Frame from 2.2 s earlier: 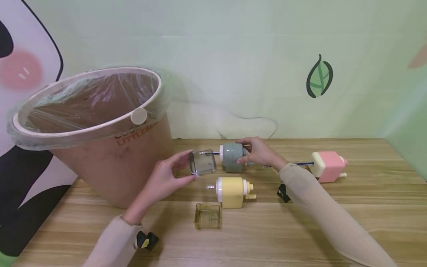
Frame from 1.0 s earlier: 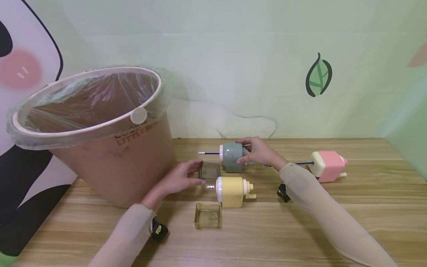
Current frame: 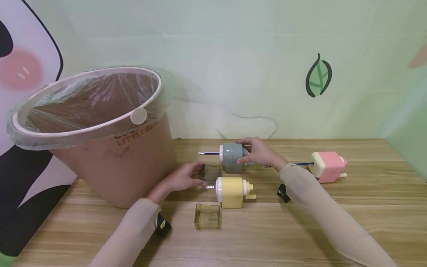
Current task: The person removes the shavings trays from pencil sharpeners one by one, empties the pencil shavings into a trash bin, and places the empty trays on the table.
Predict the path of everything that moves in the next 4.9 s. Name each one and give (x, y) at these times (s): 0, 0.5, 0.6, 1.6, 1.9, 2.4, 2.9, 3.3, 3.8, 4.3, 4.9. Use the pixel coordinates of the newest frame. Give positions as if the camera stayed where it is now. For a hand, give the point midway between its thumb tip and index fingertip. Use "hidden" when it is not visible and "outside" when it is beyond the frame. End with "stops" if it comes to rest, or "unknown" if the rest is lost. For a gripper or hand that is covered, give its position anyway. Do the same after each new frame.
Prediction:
left hand: (204, 170) (204, 171) (204, 171) (207, 169) (220, 173) (257, 184) (287, 185) (299, 181) (303, 175) (307, 176) (311, 173)
right hand: (233, 151) (233, 150) (233, 150) (264, 150) (280, 151) (307, 152) (321, 155) stops

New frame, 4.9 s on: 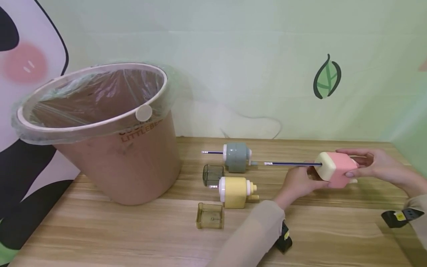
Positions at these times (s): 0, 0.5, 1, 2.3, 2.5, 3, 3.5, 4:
clear pink shavings tray: (316, 175) (314, 176) (314, 175) (309, 177) (305, 178) (301, 188) (303, 189) (306, 188)
left hand: (315, 175) (315, 176) (314, 176) (297, 173) (295, 174) (293, 180) stops

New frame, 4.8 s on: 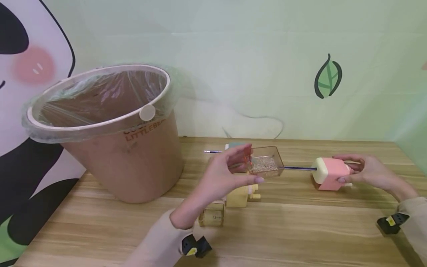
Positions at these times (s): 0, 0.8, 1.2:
clear pink shavings tray: hidden (193, 131) (152, 107)

